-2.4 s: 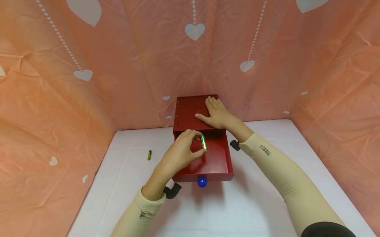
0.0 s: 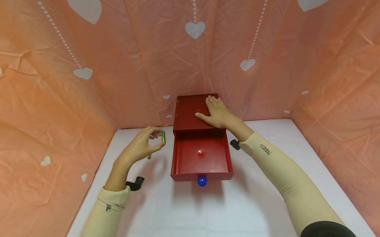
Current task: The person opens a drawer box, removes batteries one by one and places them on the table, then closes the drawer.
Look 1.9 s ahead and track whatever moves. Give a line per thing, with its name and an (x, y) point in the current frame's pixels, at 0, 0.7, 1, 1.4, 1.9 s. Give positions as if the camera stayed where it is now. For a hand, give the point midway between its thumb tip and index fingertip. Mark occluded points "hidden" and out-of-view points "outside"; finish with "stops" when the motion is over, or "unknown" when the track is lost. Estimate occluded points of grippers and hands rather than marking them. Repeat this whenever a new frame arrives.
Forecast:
green and yellow battery: (163, 138) (158, 144) (156, 146) (155, 150) (155, 151)
left hand: (161, 139) (155, 145) (153, 148) (152, 150) (152, 152)

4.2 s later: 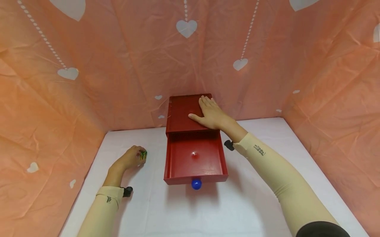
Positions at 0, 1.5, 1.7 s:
left hand: (143, 157) (152, 150) (153, 148)

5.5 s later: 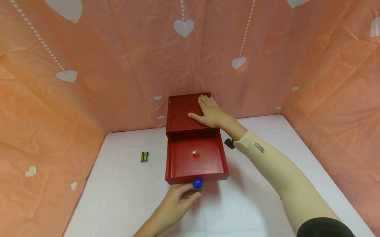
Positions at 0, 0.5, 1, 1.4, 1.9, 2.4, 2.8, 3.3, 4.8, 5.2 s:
red drawer with blue knob: (196, 158) (196, 158) (196, 158) (196, 156) (196, 152) (196, 149) (195, 146) (195, 143) (193, 136) (194, 135)
left hand: (200, 191) (197, 189) (196, 188) (196, 184) (196, 177) (196, 169) (195, 164) (195, 157) (193, 142) (193, 141)

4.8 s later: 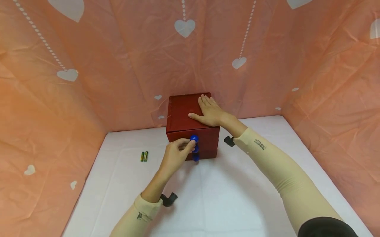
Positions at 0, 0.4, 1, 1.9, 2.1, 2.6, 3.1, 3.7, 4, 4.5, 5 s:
left hand: (193, 142) (193, 141) (192, 142) (190, 154) (192, 155) (193, 154) (193, 152) (194, 151) (194, 151) (194, 153) (195, 155)

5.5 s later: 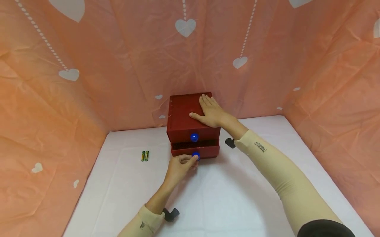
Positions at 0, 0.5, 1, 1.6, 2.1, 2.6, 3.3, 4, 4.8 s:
red drawer with blue knob: (195, 149) (195, 150) (195, 152) (195, 154) (196, 155) (196, 155) (196, 157) (196, 160) (197, 163)
left hand: (195, 158) (195, 161) (195, 164) (195, 168) (196, 169) (197, 168) (197, 173) (197, 180) (199, 187)

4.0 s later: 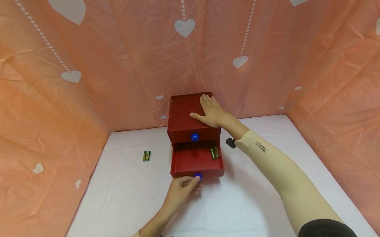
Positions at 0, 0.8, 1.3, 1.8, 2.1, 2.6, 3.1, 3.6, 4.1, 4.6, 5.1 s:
green and yellow battery: (213, 153) (213, 153) (213, 153) (213, 153) (213, 153) (213, 153) (213, 153) (213, 153) (213, 153) (213, 153) (215, 166)
left hand: (198, 179) (200, 187) (199, 191) (200, 196) (198, 203) (197, 190) (202, 169) (207, 162) (211, 163) stops

